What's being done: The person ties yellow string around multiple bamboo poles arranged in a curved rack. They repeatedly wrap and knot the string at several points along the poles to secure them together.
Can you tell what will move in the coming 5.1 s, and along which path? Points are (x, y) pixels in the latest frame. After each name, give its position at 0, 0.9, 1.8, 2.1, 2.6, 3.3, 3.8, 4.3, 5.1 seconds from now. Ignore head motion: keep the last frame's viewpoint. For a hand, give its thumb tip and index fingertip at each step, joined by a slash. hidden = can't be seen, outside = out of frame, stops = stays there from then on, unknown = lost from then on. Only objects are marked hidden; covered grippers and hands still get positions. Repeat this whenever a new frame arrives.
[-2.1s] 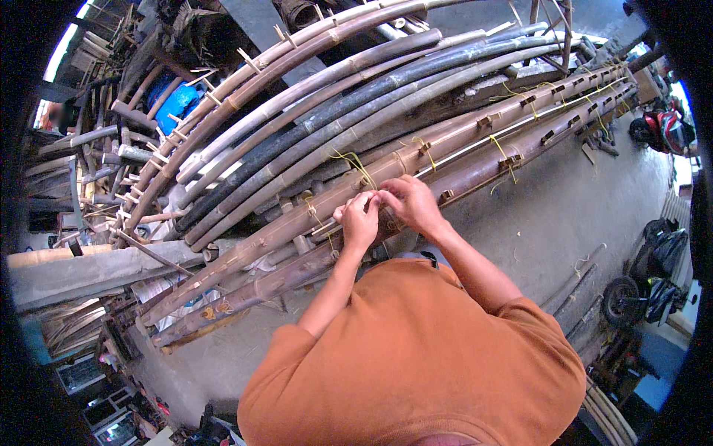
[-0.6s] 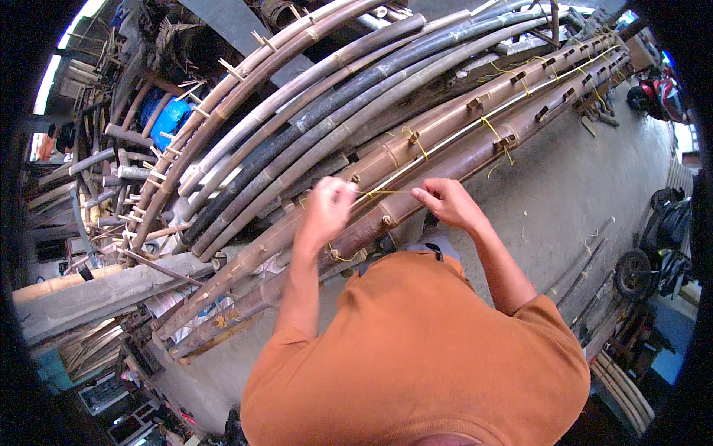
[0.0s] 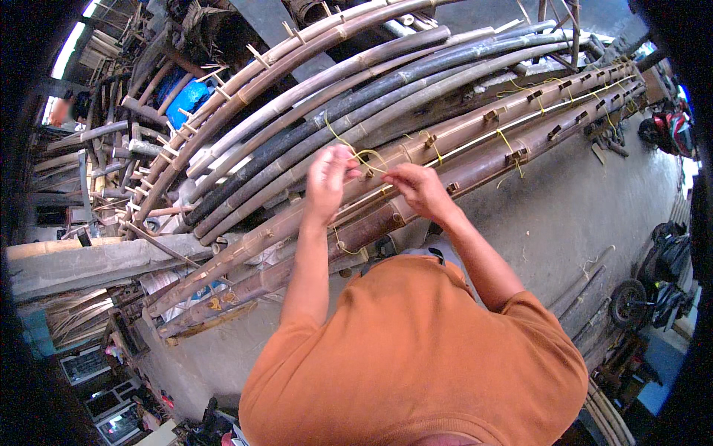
yellow string: (364, 159) (376, 187) (370, 165) (383, 167) (374, 182) (371, 173) (364, 173) (325, 212) (312, 205)
left hand: (339, 147)/(353, 155) (375, 193)/(374, 189) (352, 166)/(363, 167) (381, 191)/(378, 198) (375, 192)/(374, 190) (357, 128)/(359, 144) (347, 134)/(338, 136) (336, 223)/(332, 212) (328, 214)/(331, 215)
right hand: (390, 181)/(387, 176) (383, 189)/(385, 182) (387, 178)/(385, 176) (388, 174)/(390, 172) (384, 188)/(384, 183) (383, 190)/(384, 185) (375, 193)/(382, 186) (339, 248)/(341, 246) (293, 186)/(306, 196)

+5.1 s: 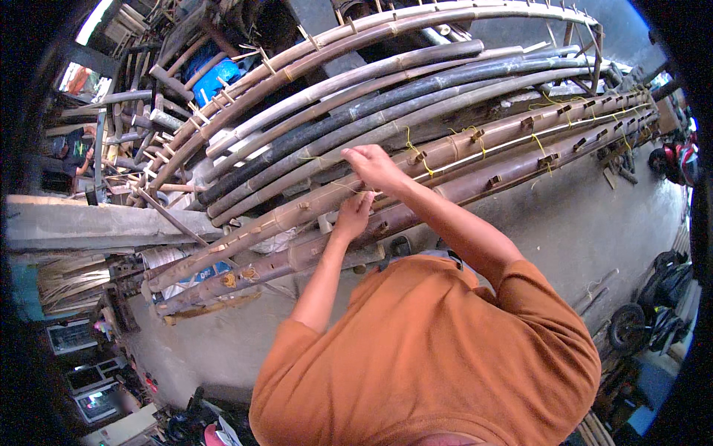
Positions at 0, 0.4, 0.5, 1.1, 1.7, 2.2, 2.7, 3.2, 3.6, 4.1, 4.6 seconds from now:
yellow string: (359, 182) (388, 199) (386, 202) (389, 203) (387, 206) (389, 204) (386, 203) (384, 194) (376, 190) (389, 196) (377, 192)
left hand: (372, 194)/(373, 196) (380, 191)/(382, 194) (378, 191)/(383, 195) (375, 162)/(382, 166) (366, 188)/(365, 183) (381, 219)/(379, 210) (381, 209)/(389, 209) (392, 210)/(389, 196) (380, 202)/(380, 199) stops
right hand: (347, 156)/(355, 170) (406, 212)/(412, 203) (407, 212)/(411, 203) (417, 226)/(418, 219) (414, 238)/(421, 235) (367, 197)/(366, 188) (374, 189)/(374, 188) (392, 189)/(395, 190) (386, 192)/(387, 193) (401, 213)/(407, 212) (376, 166)/(376, 182)

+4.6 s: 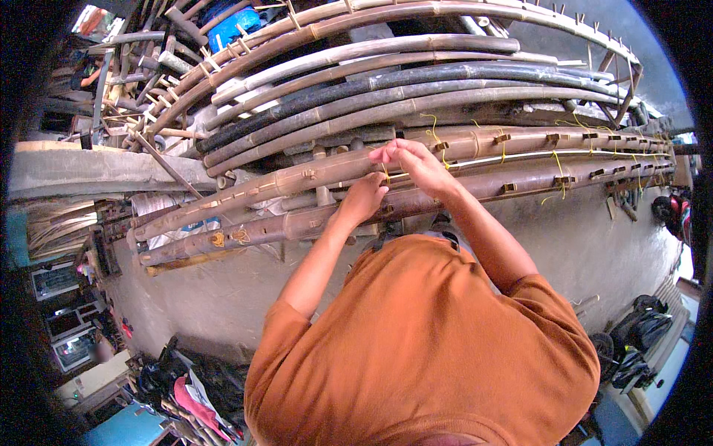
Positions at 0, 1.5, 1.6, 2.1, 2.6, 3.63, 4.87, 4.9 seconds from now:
left hand: (386, 187)/(384, 178) (383, 182)/(386, 180) (385, 181)/(386, 177) (380, 173)/(382, 173) (388, 190)/(387, 179) (324, 117)/(316, 131) (380, 175)/(383, 173) (382, 178)/(383, 175)
right hand: (391, 148)/(388, 164) (394, 110)/(401, 145) (389, 107)/(398, 141) (387, 172)/(392, 170) (400, 177)/(403, 171) (407, 196)/(418, 203) (389, 185)/(390, 180) (389, 185)/(390, 180)

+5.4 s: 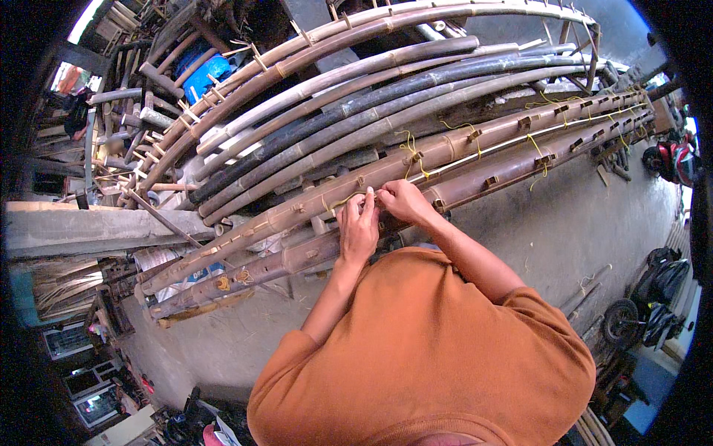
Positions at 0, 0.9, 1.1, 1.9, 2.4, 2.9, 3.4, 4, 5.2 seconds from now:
yellow string: (368, 194) (399, 196) (326, 174) (368, 198) (367, 192) (361, 198) (374, 199) (372, 189) (359, 197)
left hand: (377, 211)/(371, 193) (383, 202)/(386, 213) (357, 181)/(370, 195) (372, 211)/(369, 206) (365, 201)/(363, 196) (347, 198)/(351, 208) (355, 173)/(356, 189) (371, 200)/(372, 208) (350, 198)/(356, 199)
right hand: (379, 193)/(383, 197) (429, 173)/(425, 186) (400, 171)/(390, 150) (372, 194)/(374, 192) (372, 194)/(371, 189) (373, 194)/(375, 190) (369, 201)/(374, 196) (373, 184)/(374, 180) (372, 201)/(374, 196)

